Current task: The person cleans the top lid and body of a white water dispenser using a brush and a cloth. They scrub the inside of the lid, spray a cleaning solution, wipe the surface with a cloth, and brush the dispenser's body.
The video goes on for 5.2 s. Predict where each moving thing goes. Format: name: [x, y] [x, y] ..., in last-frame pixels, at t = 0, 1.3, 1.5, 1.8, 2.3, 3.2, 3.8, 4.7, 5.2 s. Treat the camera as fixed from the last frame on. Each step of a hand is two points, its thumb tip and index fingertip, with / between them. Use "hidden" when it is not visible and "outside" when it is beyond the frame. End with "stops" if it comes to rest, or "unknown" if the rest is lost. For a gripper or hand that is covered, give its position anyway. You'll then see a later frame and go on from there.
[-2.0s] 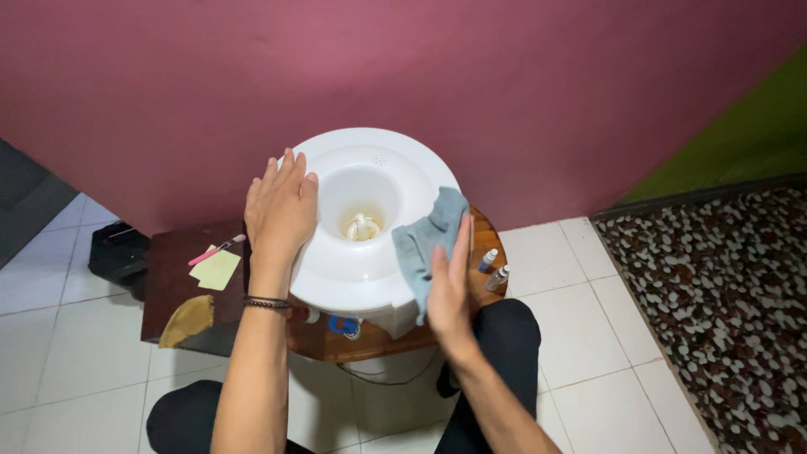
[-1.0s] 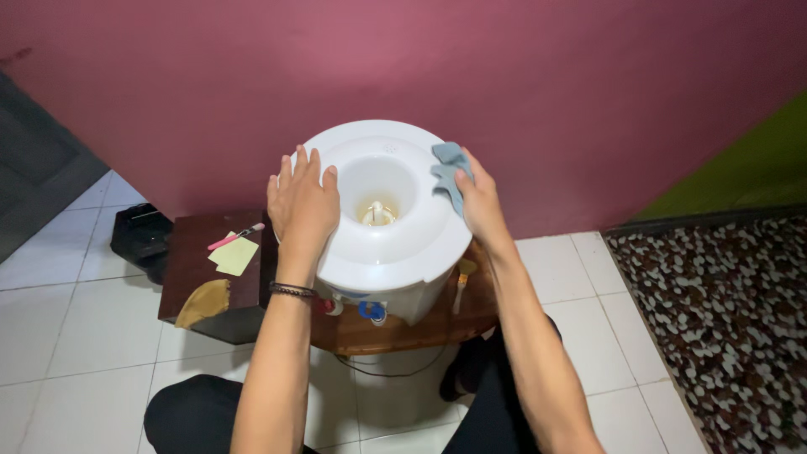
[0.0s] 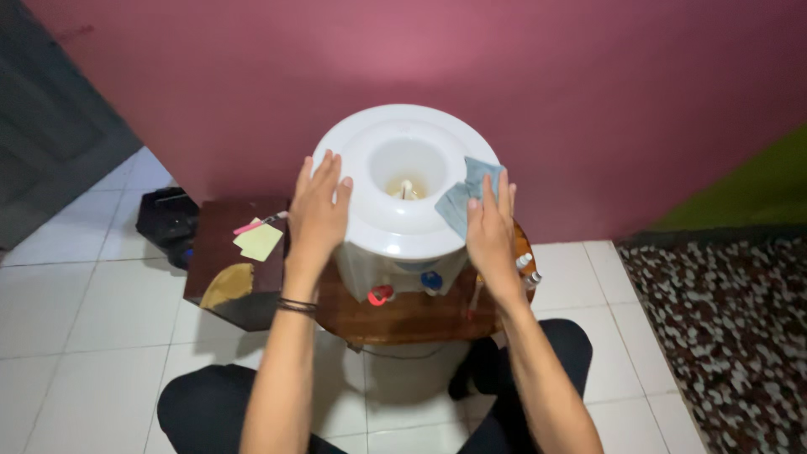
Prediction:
light blue cloth: [468, 199] [420, 226] [466, 223] [470, 184] [473, 215] [474, 172] [470, 168] [478, 181] [476, 180]
left hand: [347, 180]/[336, 155] [339, 189]/[336, 164] [339, 190]/[338, 164] [339, 192]/[335, 164] [335, 191]/[328, 165] [318, 240]/[302, 208] [335, 300]/[330, 276] [331, 274]/[333, 255] [362, 209]/[363, 186]
right hand: [470, 200]/[484, 176] [388, 254]/[397, 213] [459, 241]/[475, 204] [478, 173]/[491, 149] [480, 210]/[504, 185] [486, 163]/[492, 144] [478, 164]/[483, 144] [490, 169]/[494, 148] [488, 173]/[493, 152]

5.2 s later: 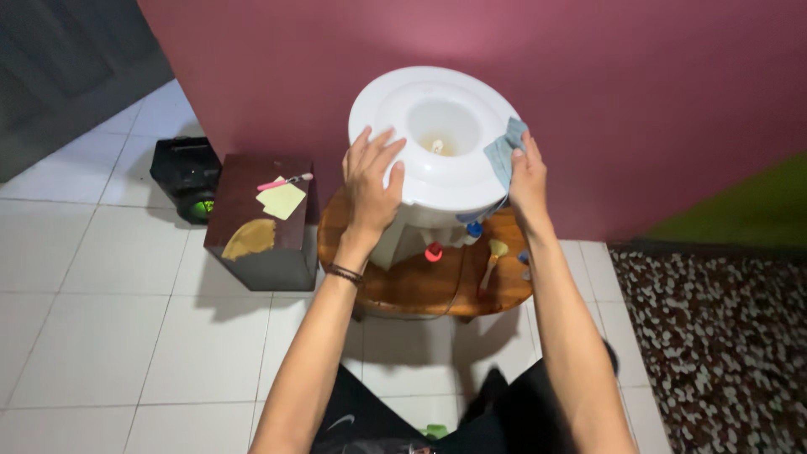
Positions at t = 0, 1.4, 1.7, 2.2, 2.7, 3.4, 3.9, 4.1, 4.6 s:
light blue cloth: [504, 154] [476, 176] [472, 164] [485, 149] [481, 155] [482, 159] [466, 166] [457, 166] [450, 151]
left hand: [400, 162]/[404, 139] [389, 158]/[391, 135] [391, 159]/[395, 138] [391, 161]/[397, 138] [390, 161]/[399, 143] [390, 169]/[400, 151] [392, 157]/[405, 141] [392, 131]/[397, 140] [390, 125]/[387, 134]
right hand: [519, 147]/[524, 130] [459, 175]/[473, 142] [433, 156]/[453, 130] [487, 141]/[507, 121] [461, 163]/[482, 134] [462, 165]/[483, 134] [422, 177]/[443, 137] [422, 163]/[443, 129] [420, 146]/[439, 119]

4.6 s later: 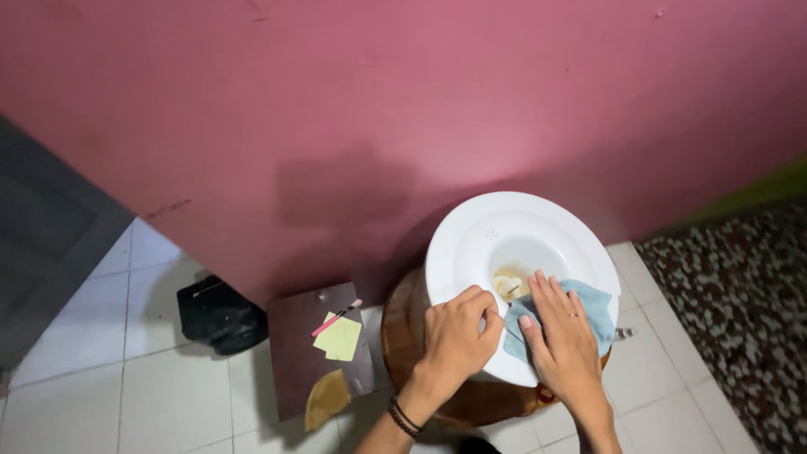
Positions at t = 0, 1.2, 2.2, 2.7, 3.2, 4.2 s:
light blue cloth: [561, 322] [572, 303] [579, 309] [579, 311] [579, 307] [662, 316]
left hand: [494, 311]/[491, 318] [474, 292]/[471, 295] [489, 290]/[484, 316] [500, 293]/[492, 306] [498, 289]/[491, 307] [522, 422]/[514, 398]
right hand: [524, 317]/[533, 278] [540, 308]/[551, 261] [568, 323]/[570, 271] [563, 321]/[565, 269] [559, 314]/[558, 269] [700, 317]/[678, 296]

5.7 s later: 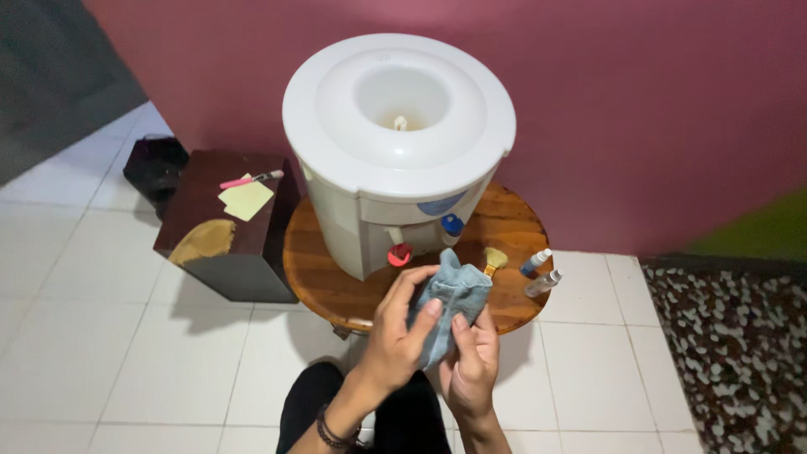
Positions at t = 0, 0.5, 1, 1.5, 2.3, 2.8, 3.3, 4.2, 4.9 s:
light blue cloth: [450, 300] [467, 243] [424, 202] [453, 201] [476, 169] [399, 208] [487, 168] [427, 167] [437, 166]
left hand: [436, 305]/[438, 272] [370, 241]/[379, 211] [361, 150]/[378, 112] [362, 156]/[379, 119] [361, 153]/[378, 115] [357, 160]/[376, 117] [355, 161]/[377, 118] [339, 177]/[362, 115] [335, 180]/[361, 124]
right hand: [459, 317]/[457, 283] [483, 252]/[497, 216] [398, 196]/[442, 168] [435, 191]/[467, 164] [489, 155]/[499, 142] [326, 226]/[384, 190] [489, 162]/[512, 142] [388, 189]/[395, 153] [405, 187]/[410, 157]

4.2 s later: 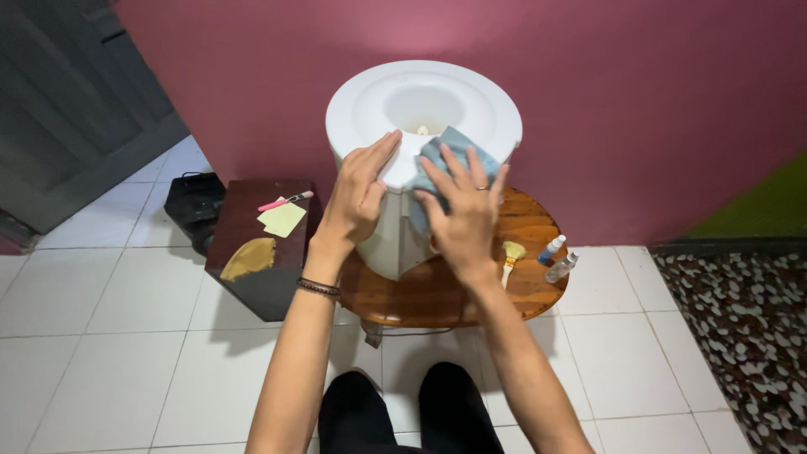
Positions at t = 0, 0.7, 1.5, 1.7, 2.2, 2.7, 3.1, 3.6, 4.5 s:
light blue cloth: [451, 169] [461, 167] [510, 273] [514, 296] [476, 317] [482, 310] [487, 322] [491, 317] [484, 301]
left hand: [381, 185]/[393, 131] [378, 188]/[393, 138] [478, 273]/[486, 217] [477, 278]/[490, 248] [468, 275]/[465, 273] [472, 319]/[477, 273] [447, 323]/[476, 297] [460, 305]/[468, 290] [469, 290]/[457, 273]
right hand: [419, 193]/[422, 161] [436, 188]/[437, 162] [545, 246]/[515, 229] [550, 270]/[516, 252] [492, 304]/[486, 277] [527, 282]/[504, 275] [519, 319]/[519, 307] [526, 304]/[536, 276] [521, 296]/[516, 283]

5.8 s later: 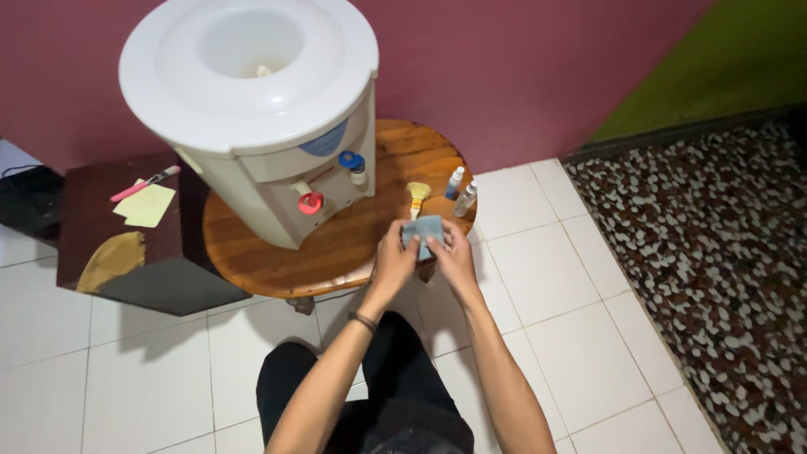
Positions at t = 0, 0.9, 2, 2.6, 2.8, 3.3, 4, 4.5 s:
light blue cloth: [424, 236] [415, 230] [390, 242] stops
small blue spray bottle with white top: [454, 183] [454, 183] [444, 150] [399, 202] [379, 204] [358, 210] [348, 203] [328, 206]
left hand: [416, 235]/[409, 225] [408, 232]/[393, 208] [338, 247]/[340, 238] [239, 168]/[181, 74] [237, 166]/[191, 83] [251, 169]/[194, 93] stops
right hand: [431, 237]/[436, 221] [460, 209]/[488, 188] [454, 147]/[457, 140] [411, 165]/[382, 175] [389, 176]/[367, 185] [370, 180]/[349, 204] [347, 182]/[341, 216] [325, 186]/[322, 218]

